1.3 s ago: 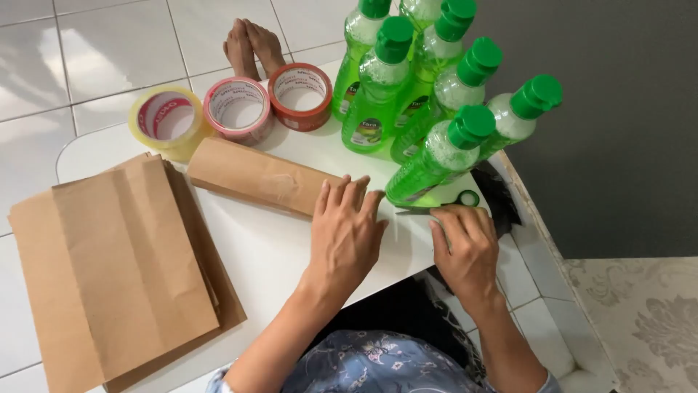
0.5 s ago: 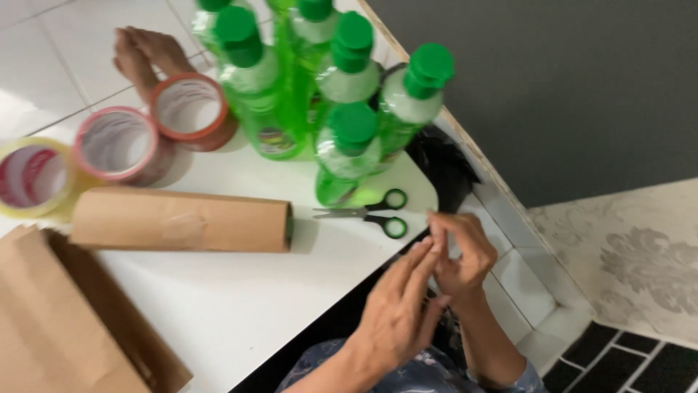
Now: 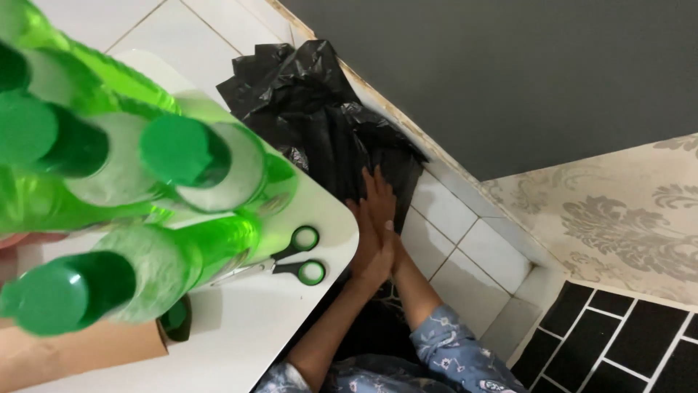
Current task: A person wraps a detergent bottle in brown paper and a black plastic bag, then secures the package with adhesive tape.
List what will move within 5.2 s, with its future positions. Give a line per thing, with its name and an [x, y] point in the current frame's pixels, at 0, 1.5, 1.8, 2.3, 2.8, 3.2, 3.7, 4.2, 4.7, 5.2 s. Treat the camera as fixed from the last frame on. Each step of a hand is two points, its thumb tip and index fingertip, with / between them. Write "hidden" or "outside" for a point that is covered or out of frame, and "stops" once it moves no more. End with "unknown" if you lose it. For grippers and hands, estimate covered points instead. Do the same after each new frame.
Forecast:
bottle wrapped in brown paper: [76, 351] [76, 351] [76, 351] [76, 351] [76, 351] [76, 351] [76, 351] [88, 370] [99, 337] [112, 357]
black plastic bag: [327, 126] outside outside outside outside outside outside outside outside outside
left hand: [388, 225]/[360, 203] outside outside outside outside outside outside outside outside outside
right hand: [358, 202]/[362, 167] outside outside outside outside outside outside [124, 392]/outside [135, 361]/[11, 345] outside/[59, 355]

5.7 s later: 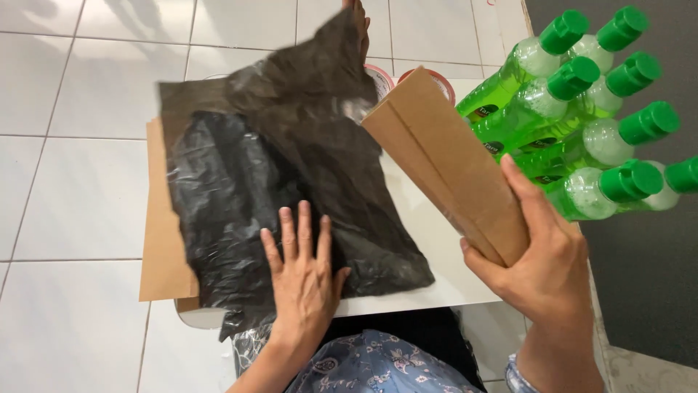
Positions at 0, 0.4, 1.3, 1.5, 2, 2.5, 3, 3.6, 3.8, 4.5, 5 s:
bottle wrapped in brown paper: [453, 172] [419, 202] [392, 204] [390, 203] [372, 217] [377, 228] [381, 223] [380, 218] [393, 213] [398, 219] [398, 219]
black plastic bag: [294, 186] [333, 214] [383, 197] [395, 192] [406, 193] [393, 186] stops
left hand: [346, 271]/[324, 218] [403, 290]/[385, 226] [358, 302]/[346, 254] [379, 319]/[354, 270] [406, 332]/[396, 283] [299, 265]/[273, 217] [317, 257]/[293, 221] [375, 265]/[361, 208] [459, 276]/[463, 218] [550, 295]/[509, 225] [542, 284]/[506, 217]
right hand: [470, 251]/[506, 162] [453, 275]/[467, 190] [421, 258]/[423, 189] [415, 254]/[420, 188] [405, 258]/[390, 193] [423, 255]/[384, 196] [425, 239]/[393, 193] [425, 247]/[406, 185] [457, 246]/[456, 215] [569, 244]/[610, 224] [551, 224]/[589, 195]

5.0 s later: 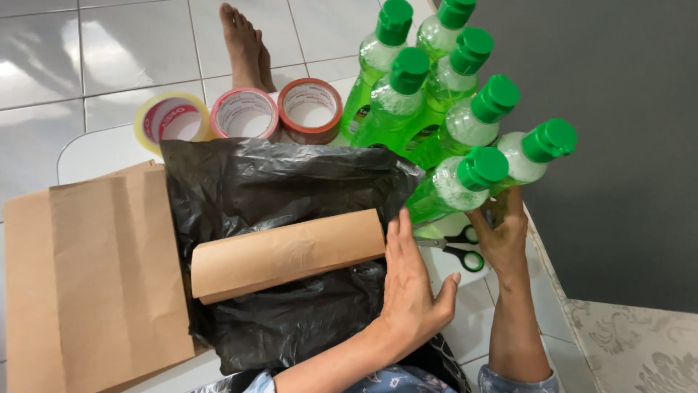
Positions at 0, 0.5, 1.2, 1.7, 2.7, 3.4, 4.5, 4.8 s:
bottle wrapped in brown paper: [289, 254] [289, 254] [269, 252] [275, 254] [295, 246] [294, 251] [298, 247] [274, 259]
black plastic bag: [286, 216] [286, 216] [286, 216] [286, 216] [297, 218] [275, 291] [241, 270] [244, 268]
left hand: [454, 279]/[406, 219] [274, 310]/[257, 278] [154, 280]/[72, 275] [140, 278]/[57, 276] [255, 328]/[223, 314] [203, 384]/[162, 340] [114, 311]/[102, 304] [116, 312]/[102, 315]
right hand: [465, 209]/[493, 173] [341, 286]/[331, 243] [290, 277]/[249, 221] [297, 271]/[252, 222] [312, 267]/[282, 213] [309, 273]/[276, 219] [319, 277]/[289, 216] [292, 288]/[265, 226]

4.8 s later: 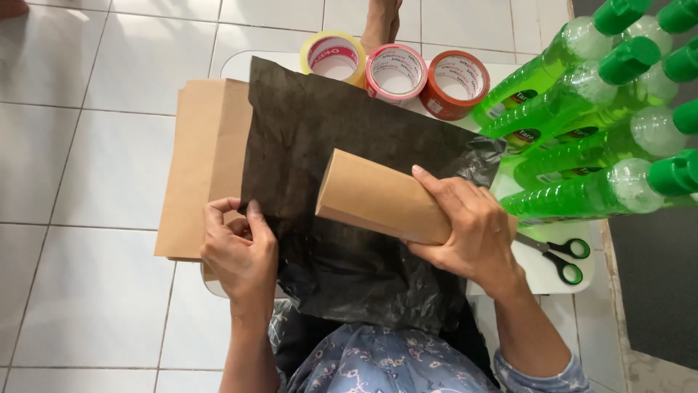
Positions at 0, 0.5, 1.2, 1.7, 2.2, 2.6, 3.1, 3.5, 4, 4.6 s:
black plastic bag: [365, 207] [391, 225] [402, 228] [402, 228] [406, 203] [400, 206] [397, 195] stops
black and green scissors: [550, 252] [550, 252] [550, 252] [561, 240] [579, 241] [567, 243] stops
left hand: [252, 209]/[242, 208] [296, 221]/[281, 203] [336, 214]/[322, 190] [461, 271]/[472, 248] [419, 260]/[417, 234] [406, 259]/[384, 223] [402, 252]/[379, 220] [387, 252]/[381, 225] [370, 248]/[336, 180] [372, 246]/[340, 178]
right hand: [411, 238]/[416, 170] [396, 234]/[396, 171] [405, 235]/[398, 167] [530, 240]/[529, 225] [536, 250]/[530, 236] [407, 224]/[392, 163] [414, 217]/[393, 169] [418, 233]/[406, 162] [432, 222]/[425, 167] [427, 235]/[414, 183]

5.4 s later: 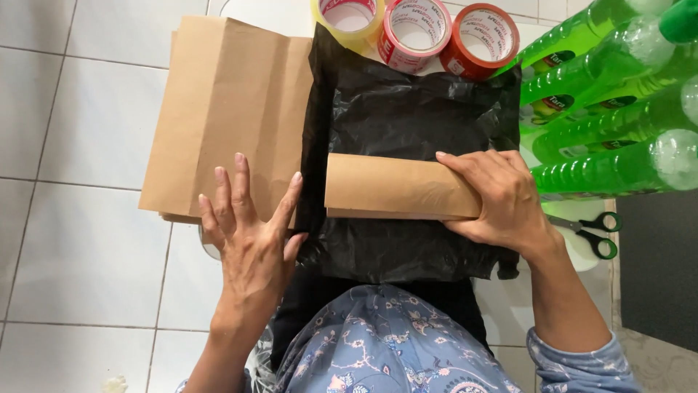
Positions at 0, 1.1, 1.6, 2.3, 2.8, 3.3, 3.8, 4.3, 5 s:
bottle wrapped in brown paper: [420, 188] [420, 193] [413, 200] [418, 195] [424, 189] [417, 198] [424, 192] [416, 197] [413, 199]
left hand: [297, 238]/[298, 176] [365, 238]/[358, 160] [363, 240]/[349, 157] [333, 220]/[315, 143] [345, 220]/[352, 138] [338, 238]/[335, 148] [322, 236]/[316, 156] [320, 233]/[315, 150] [318, 234]/[300, 150]
right hand: [446, 214]/[438, 157] [440, 229]/[436, 158] [446, 228]/[427, 172] [491, 199]/[493, 158] [461, 225]/[504, 150] [450, 237]/[480, 165] [421, 216]/[418, 152] [416, 216]/[402, 157] [423, 215]/[433, 140]

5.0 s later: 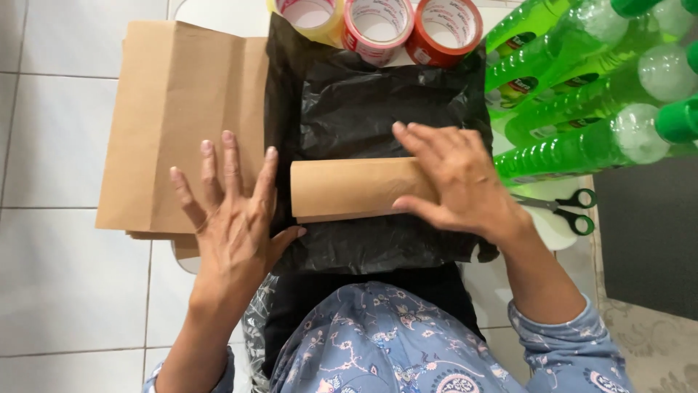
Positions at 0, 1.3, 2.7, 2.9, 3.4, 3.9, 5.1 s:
bottle wrapped in brown paper: [387, 188] [384, 186] [386, 193] [382, 195] [386, 200] [387, 192] [318, 186]
clear yellowish tape roll: [306, 15] [306, 15] [277, 15] [277, 13] outside outside [412, 184]
left hand: [296, 231]/[268, 147] [340, 225]/[333, 146] [374, 196]/[338, 141] [373, 201]/[338, 141] [374, 211]/[329, 131] [375, 184]/[325, 94] [382, 176]/[383, 145]
right hand: [397, 202]/[400, 127] [391, 144]/[386, 106] [285, 25]/[289, 30] [267, 10]/[286, 30] outside/[318, 5] outside/[380, 6] [470, 223]/[461, 160]

